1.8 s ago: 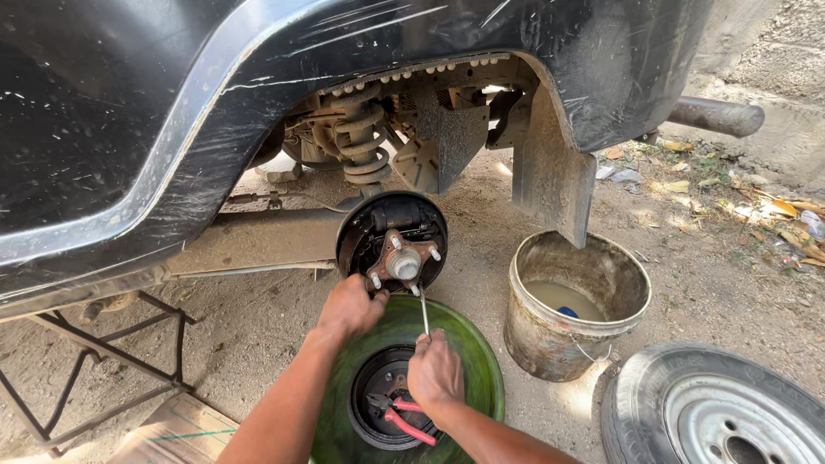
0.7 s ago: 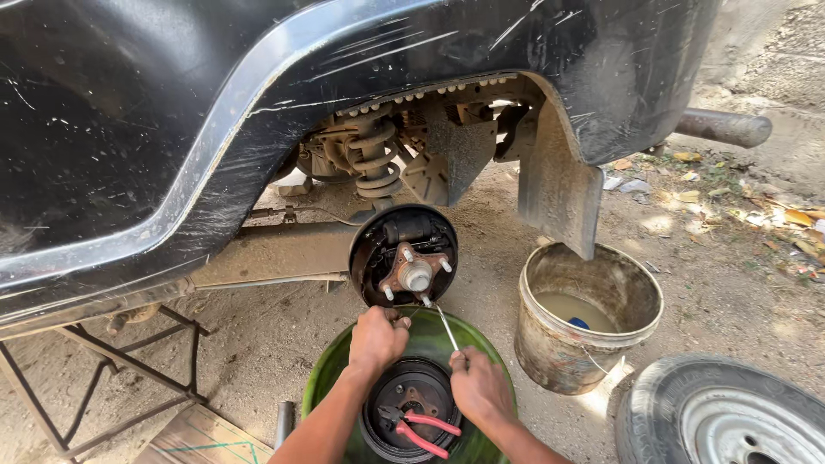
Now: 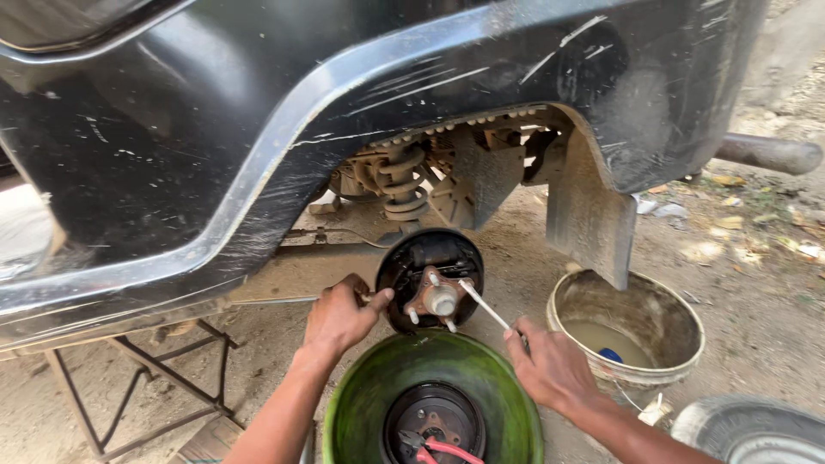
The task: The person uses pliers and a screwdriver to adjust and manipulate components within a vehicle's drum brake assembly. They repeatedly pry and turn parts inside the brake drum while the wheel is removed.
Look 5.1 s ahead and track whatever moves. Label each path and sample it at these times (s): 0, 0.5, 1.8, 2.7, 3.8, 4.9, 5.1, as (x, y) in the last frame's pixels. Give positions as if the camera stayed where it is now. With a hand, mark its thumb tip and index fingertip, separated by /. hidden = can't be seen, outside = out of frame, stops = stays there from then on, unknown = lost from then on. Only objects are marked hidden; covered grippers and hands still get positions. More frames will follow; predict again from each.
green-handled flat screwdriver: (500, 322) (431, 321) (402, 328) (402, 294) (443, 315) (468, 384) (490, 316)
left hand: (389, 295)/(364, 293) (391, 290)/(372, 281) (390, 286)/(369, 277) (405, 299)/(396, 315) (396, 294)/(374, 299) (392, 300)/(366, 294) (389, 303)/(366, 294)
right hand: (505, 333)/(510, 339) (435, 337)/(442, 322) (392, 345)/(398, 353) (379, 352)/(400, 343) (439, 339)/(450, 340) (483, 414)/(486, 405) (490, 336)/(491, 339)

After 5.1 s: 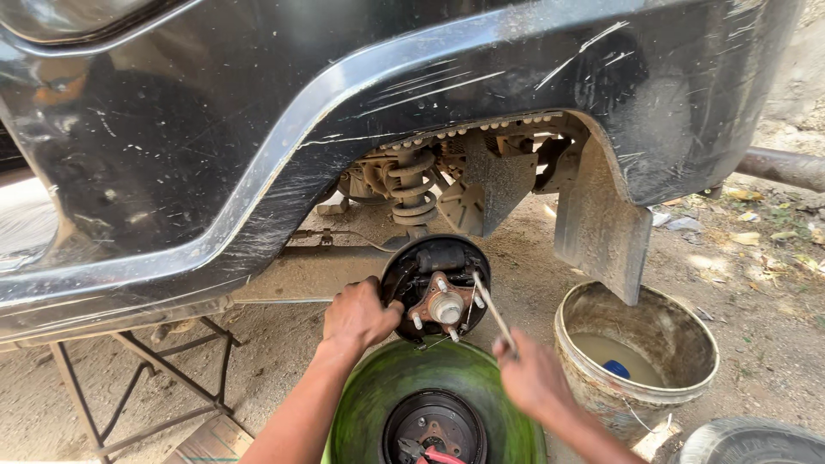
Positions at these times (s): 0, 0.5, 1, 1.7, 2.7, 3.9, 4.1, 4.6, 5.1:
green-handled flat screwdriver: (500, 325) (512, 284) (497, 283) (507, 291) (518, 299) (511, 292) (512, 287) (516, 282) (517, 282)
curved brake shoe: (393, 300) (387, 310) (350, 330) (368, 355) (414, 416) stops
left hand: (396, 306)/(373, 296) (391, 307)/(378, 300) (344, 330)/(339, 322) (365, 352)/(356, 346) (401, 362)/(386, 353) (474, 294)/(470, 273) (445, 266)/(457, 246) (450, 259)/(467, 243) (450, 251)/(471, 238)
right hand: (499, 346)/(499, 349) (488, 290)/(498, 291) (488, 293)/(505, 290) (495, 300)/(507, 302) (500, 302)/(510, 302) (496, 297)/(505, 293) (495, 297)/(508, 291) (497, 294)/(504, 290) (498, 297)/(503, 296)

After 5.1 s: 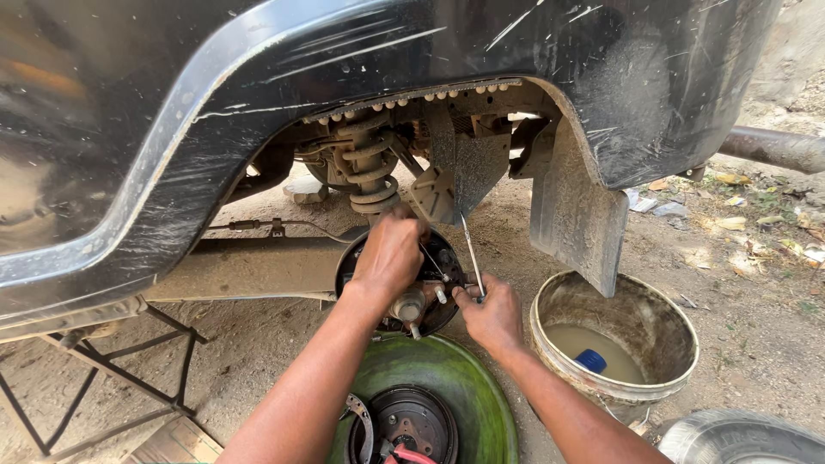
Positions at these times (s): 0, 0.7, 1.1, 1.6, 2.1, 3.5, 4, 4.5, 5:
green-handled flat screwdriver: (478, 277) (475, 283) (471, 286) (470, 285) (471, 288) (472, 292) (470, 288) (474, 297) (473, 286)
thin wire brake spring: (434, 263) (427, 283) (414, 436) (414, 436) (414, 436) hidden hidden hidden hidden
left hand: (401, 245)/(425, 230) (424, 315)/(441, 307) (387, 349)/(359, 354) (372, 341)/(370, 334) (378, 369)/(379, 334) (415, 332)/(425, 327) (417, 339)/(427, 336) (412, 377)/(395, 376) (383, 284)/(374, 280)
right hand: (458, 293)/(463, 292) (449, 296)/(461, 284) (445, 298)/(462, 288) (448, 296)/(462, 291) (447, 299)/(468, 287) (448, 291)/(458, 286) (449, 297)/(468, 283) (452, 293)/(465, 280) (454, 291)/(481, 273)

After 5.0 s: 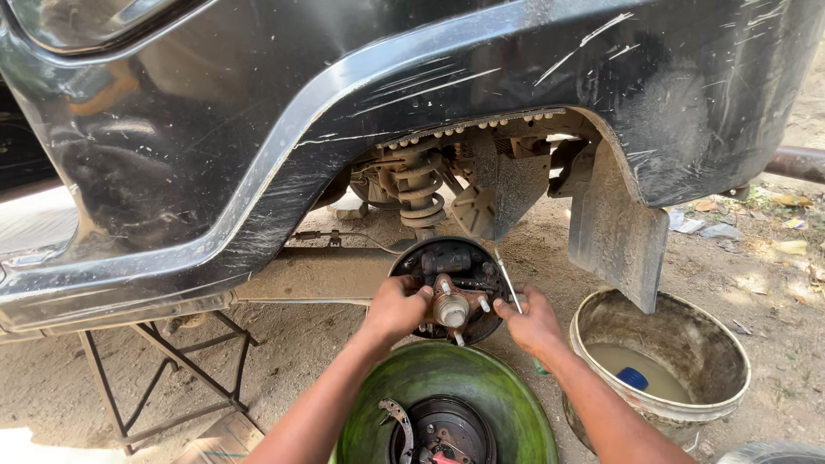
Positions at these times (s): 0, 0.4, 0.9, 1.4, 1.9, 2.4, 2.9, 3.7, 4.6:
green-handled flat screwdriver: (514, 298) (508, 285) (509, 270) (513, 264) (514, 269) (519, 289) (515, 295) (508, 286) (514, 281)
left hand: (433, 291)/(422, 288) (442, 298)/(420, 287) (439, 298)/(419, 282) (441, 296)/(421, 291) (443, 297)/(426, 289) (448, 301)/(449, 288) (439, 311)/(419, 288) (432, 283)/(409, 277) (429, 282)/(410, 278)
right hand: (497, 302)/(522, 286) (478, 279)/(497, 277) (467, 283)/(496, 271) (465, 285)/(491, 289) (478, 288)/(496, 281) (490, 299)/(510, 302) (491, 299)/(509, 292) (490, 295)/(500, 270) (497, 296)/(517, 276)

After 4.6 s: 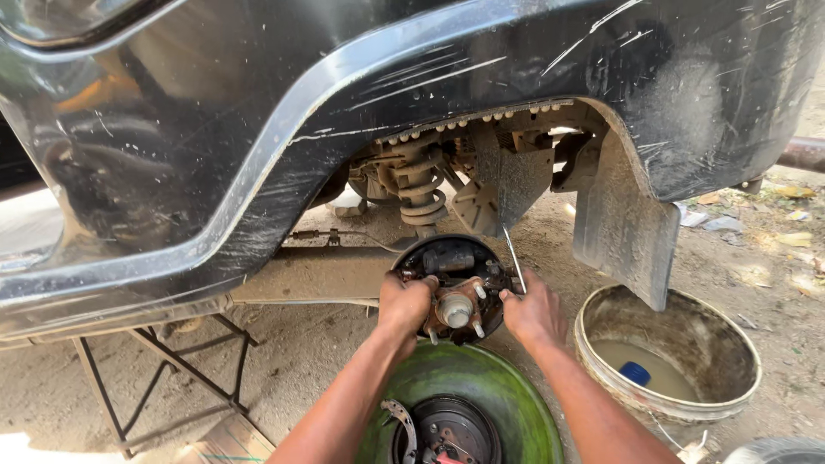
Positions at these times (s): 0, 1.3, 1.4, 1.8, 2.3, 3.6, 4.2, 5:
green-handled flat screwdriver: (521, 278) (518, 352) (516, 350) (513, 358) (519, 318) (532, 325) (578, 356) (545, 339)
rusty four-stud wheel hub: (455, 308) (457, 314) (457, 314) (457, 314) (457, 314) (457, 314) (469, 313) (474, 307)
left hand: (434, 281)/(414, 278) (418, 343)/(414, 296) (417, 338)/(413, 291) (423, 341)/(416, 293) (427, 343)/(415, 324) (470, 364)/(446, 376) (456, 311)/(430, 284) (506, 325)/(478, 291)
right hand: (504, 294)/(523, 273) (494, 333)/(498, 315) (493, 331)/(508, 307) (493, 336)/(498, 321) (495, 330)/(503, 310) (498, 332)/(523, 313) (577, 382)/(573, 339) (550, 344)/(550, 347)

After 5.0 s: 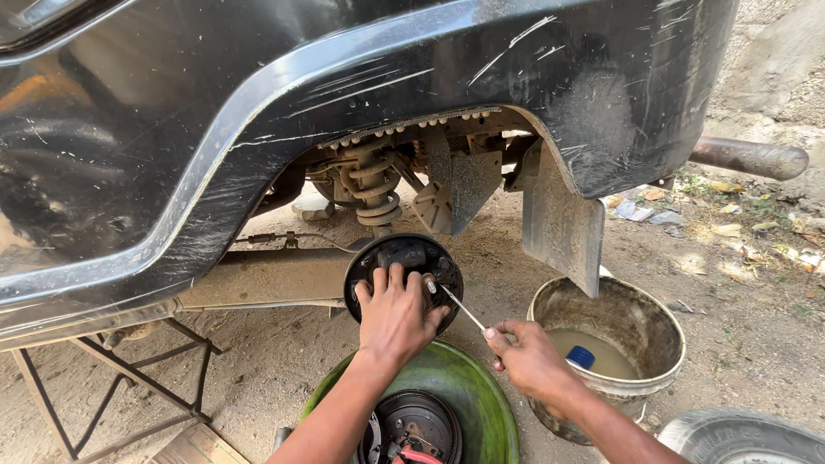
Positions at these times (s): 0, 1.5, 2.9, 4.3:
green-handled flat screwdriver: (481, 326) (461, 308) (471, 316) (465, 307)
left hand: (444, 314)/(418, 283) (494, 364)/(496, 336) (439, 292)/(424, 261) (423, 289)/(414, 283)
right hand: (483, 330)/(487, 333) (507, 307)/(520, 299) (471, 330)/(482, 322) (477, 328)/(479, 312)

